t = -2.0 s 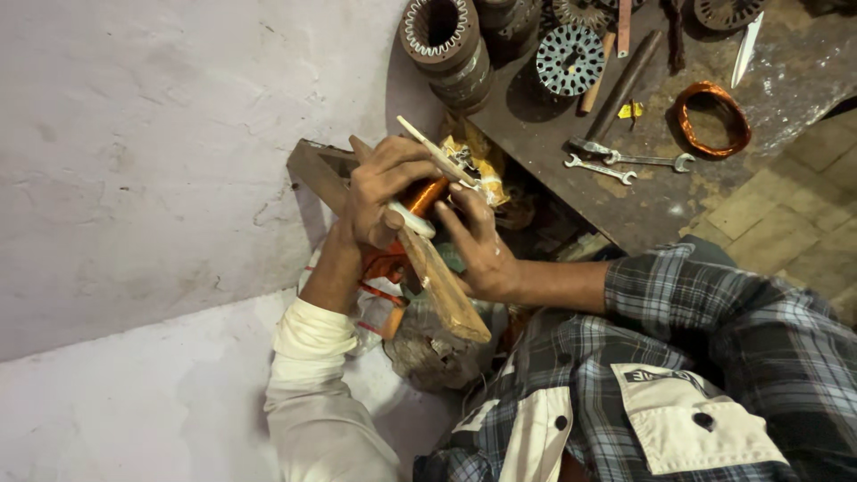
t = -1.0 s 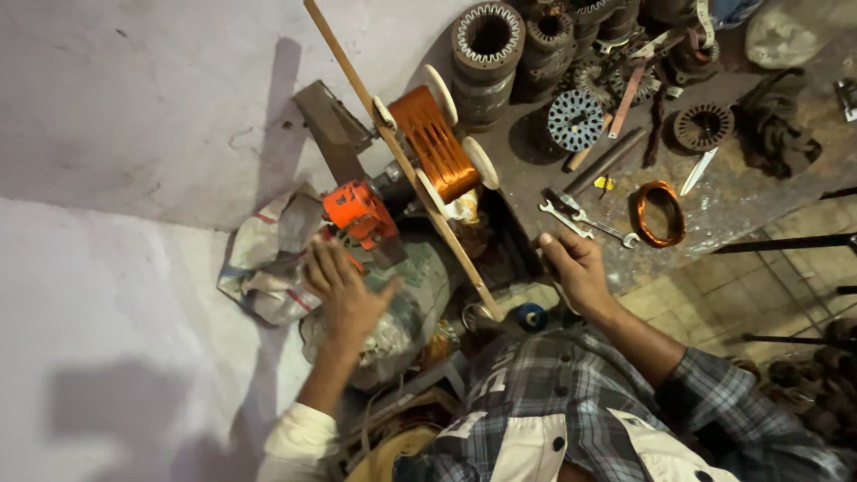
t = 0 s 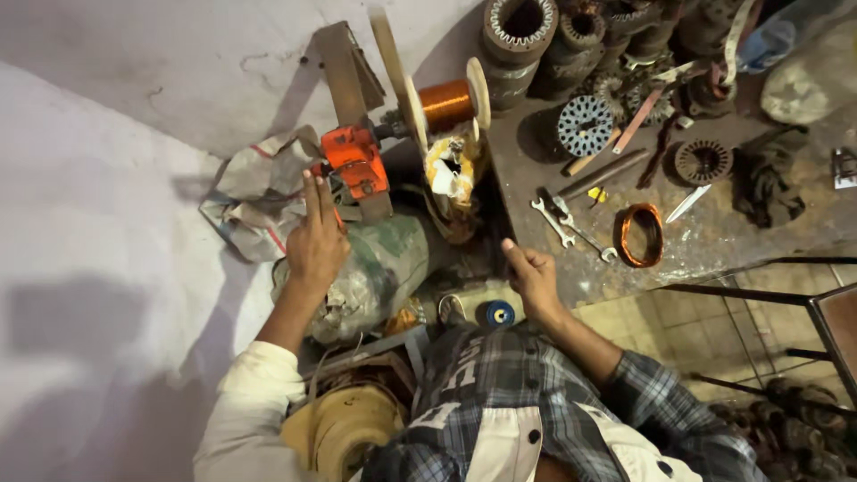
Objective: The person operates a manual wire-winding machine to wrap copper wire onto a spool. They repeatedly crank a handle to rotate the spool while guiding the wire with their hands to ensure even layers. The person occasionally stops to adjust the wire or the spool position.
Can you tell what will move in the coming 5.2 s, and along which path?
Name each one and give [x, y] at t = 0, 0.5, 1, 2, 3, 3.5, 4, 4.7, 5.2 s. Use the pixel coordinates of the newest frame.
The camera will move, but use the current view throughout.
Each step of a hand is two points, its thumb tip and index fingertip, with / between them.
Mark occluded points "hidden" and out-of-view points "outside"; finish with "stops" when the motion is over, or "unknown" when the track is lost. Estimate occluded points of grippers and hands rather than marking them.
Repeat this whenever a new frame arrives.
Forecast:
orange crank handle with wooden grip: [329, 214] [323, 208] [288, 145] [293, 188] [281, 156] [327, 198] [286, 116] [284, 164] [336, 201]
left hand: [335, 227]/[318, 180] [325, 240]/[313, 174] [275, 162]/[305, 140] [288, 195]/[281, 144] [276, 149]/[260, 92] [347, 202]/[333, 202] [287, 100]/[262, 51] [280, 163]/[260, 112] [350, 196]/[333, 197]

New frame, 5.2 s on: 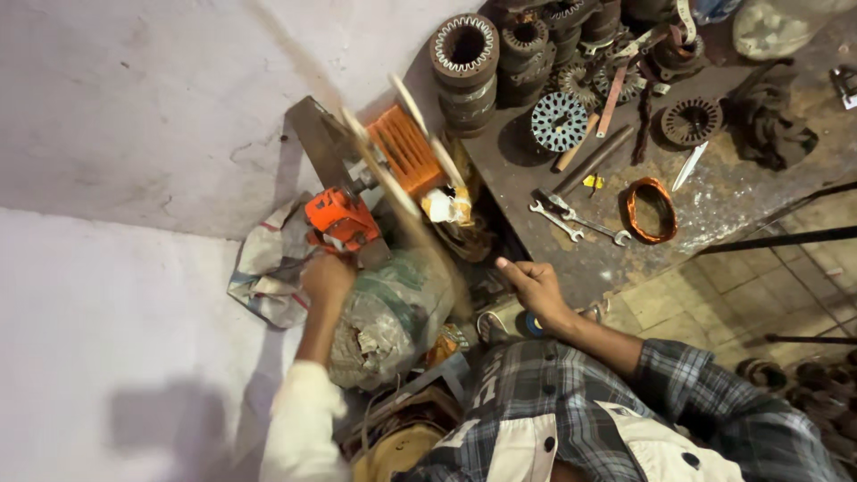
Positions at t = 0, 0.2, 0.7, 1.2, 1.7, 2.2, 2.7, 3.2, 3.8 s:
orange crank handle with wooden grip: [337, 257] [322, 276] [308, 232] [275, 227] [340, 267] [290, 200] [302, 267] [325, 245] [290, 200]
left hand: [354, 247]/[340, 251] [331, 285]/[311, 260] [333, 207]/[312, 194] [271, 211]/[220, 161] [352, 274]/[336, 268] [294, 176]/[263, 144] [300, 276]/[278, 229] [351, 226]/[337, 232] [294, 175]/[262, 146]

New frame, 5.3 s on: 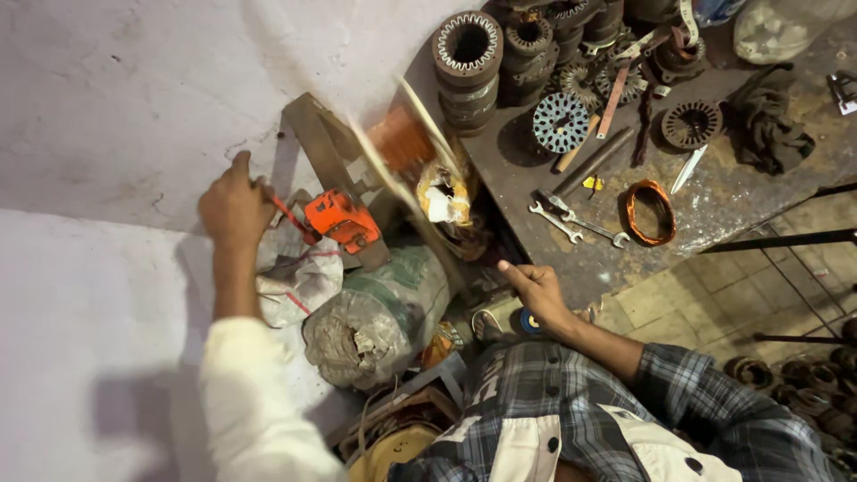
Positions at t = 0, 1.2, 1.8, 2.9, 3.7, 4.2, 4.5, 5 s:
orange crank handle with wooden grip: [268, 195] [338, 267] [302, 214] [340, 264] [317, 234] [304, 262] [270, 203] [312, 224]
left hand: [273, 180]/[252, 151] [353, 279]/[339, 274] [310, 183]/[296, 171] [357, 266]/[343, 264] [341, 209]/[320, 199] [304, 269]/[286, 241] [264, 182]/[245, 167] [333, 206]/[324, 203]
right hand: [505, 265]/[514, 293] [498, 263]/[512, 291] [502, 261]/[519, 289] [498, 261]/[517, 289] [500, 258]/[512, 287] [500, 256]/[508, 284] [502, 255]/[519, 284] [495, 242]/[512, 273]

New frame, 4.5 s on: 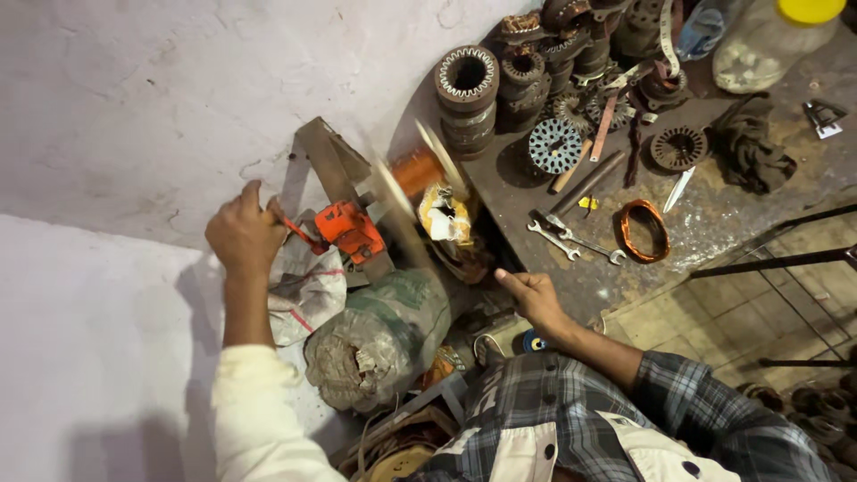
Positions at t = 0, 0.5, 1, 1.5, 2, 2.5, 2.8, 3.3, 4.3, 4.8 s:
copper wire spool with wooden bar: [415, 171] [414, 178] [413, 164] [411, 165] [409, 165] [438, 198] stops
orange crank handle with wooden grip: [281, 217] [319, 240] [341, 265] [345, 294] stops
left hand: [276, 199]/[259, 185] [340, 224]/[331, 222] [355, 261]/[340, 266] [418, 282]/[446, 268] [453, 259]/[425, 239] [809, 426]/[825, 398] outside [542, 350]/[513, 340] [520, 418]/[515, 425] [525, 367]/[515, 365]
right hand: [502, 272]/[518, 300] [494, 258]/[511, 288] [483, 228]/[498, 257] [489, 249]/[505, 271] [491, 255]/[505, 275] [555, 245]/[552, 238] [592, 257]/[586, 251] [629, 211]/[626, 204] [567, 175]/[571, 171] [571, 188]/[572, 190]

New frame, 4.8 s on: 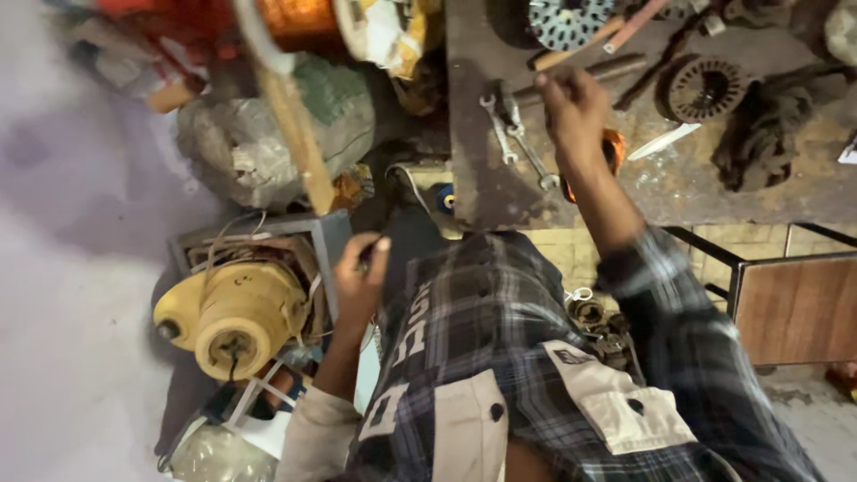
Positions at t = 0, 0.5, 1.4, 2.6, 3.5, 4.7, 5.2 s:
copper wire spool with wooden bar: [297, 16] [297, 16] [297, 16] outside outside outside outside
left hand: [385, 248]/[378, 240] [372, 178]/[366, 163] [329, 130]/[315, 118] [175, 11]/outside [184, 7]/outside [165, 10]/outside [171, 21]/outside
right hand: [541, 77]/[542, 80] [424, 175]/[431, 171] [367, 138]/[354, 105] [407, 11]/[400, 7] outside outside outside

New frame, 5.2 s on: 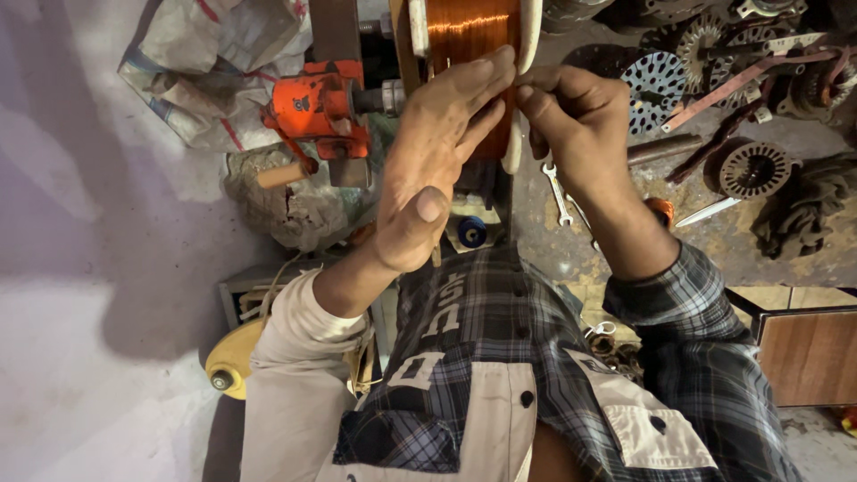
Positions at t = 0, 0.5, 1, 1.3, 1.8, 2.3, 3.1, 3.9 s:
copper wire spool with wooden bar: [473, 70] [471, 70] [474, 71] [476, 69] [470, 60] [465, 62] [468, 44] [479, 37]
left hand: [439, 203]/[473, 79] [449, 208]/[484, 77] [451, 206]/[488, 83] [491, 195]/[487, 92] [512, 113]/[507, 104] [496, 100]/[494, 93] [507, 100]/[516, 84] [511, 88]/[510, 78]
right hand: [526, 90]/[516, 95] [524, 92]/[513, 93] [524, 96]/[512, 99] [521, 101]/[509, 96] [537, 91]/[539, 93] [531, 94]/[522, 73] [529, 77]/[523, 80] [525, 57]/[528, 73]

